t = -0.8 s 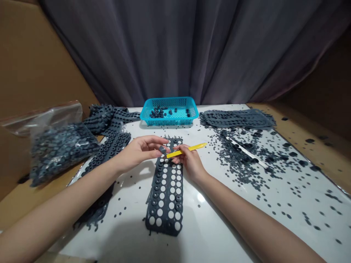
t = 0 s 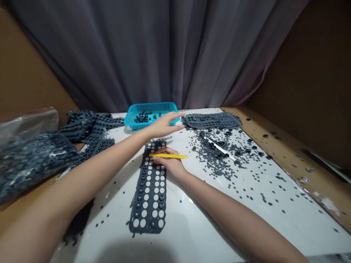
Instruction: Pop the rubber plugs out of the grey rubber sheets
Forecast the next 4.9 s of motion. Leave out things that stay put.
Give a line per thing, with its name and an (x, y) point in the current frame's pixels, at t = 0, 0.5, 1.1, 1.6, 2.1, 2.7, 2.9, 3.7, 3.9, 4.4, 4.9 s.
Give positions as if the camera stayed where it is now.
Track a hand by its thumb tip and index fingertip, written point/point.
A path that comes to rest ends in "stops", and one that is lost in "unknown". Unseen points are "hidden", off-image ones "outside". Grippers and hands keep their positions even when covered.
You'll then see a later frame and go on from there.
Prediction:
yellow pen-like tool: (168, 156) (170, 159) (168, 160) (168, 160) (167, 159) (169, 166) (166, 180) (171, 162) (171, 159) (171, 162) (168, 164)
left hand: (184, 128)/(187, 118) (141, 165)/(143, 163) (145, 170)/(148, 167) (144, 168)/(146, 168) (144, 163)/(145, 166) (146, 164)/(147, 166) (145, 164)/(148, 165) (135, 203)/(136, 189) (134, 209)/(138, 203) (140, 175)/(141, 173) (143, 175)/(148, 174)
right hand: (153, 157)/(157, 155) (154, 161)/(159, 160) (154, 166)/(159, 165) (154, 165)/(159, 164) (154, 165)/(159, 164) (155, 169)/(158, 169) (155, 175)/(155, 178) (156, 168)/(160, 168) (154, 164)/(155, 161) (152, 169)/(156, 168) (152, 171)/(156, 170)

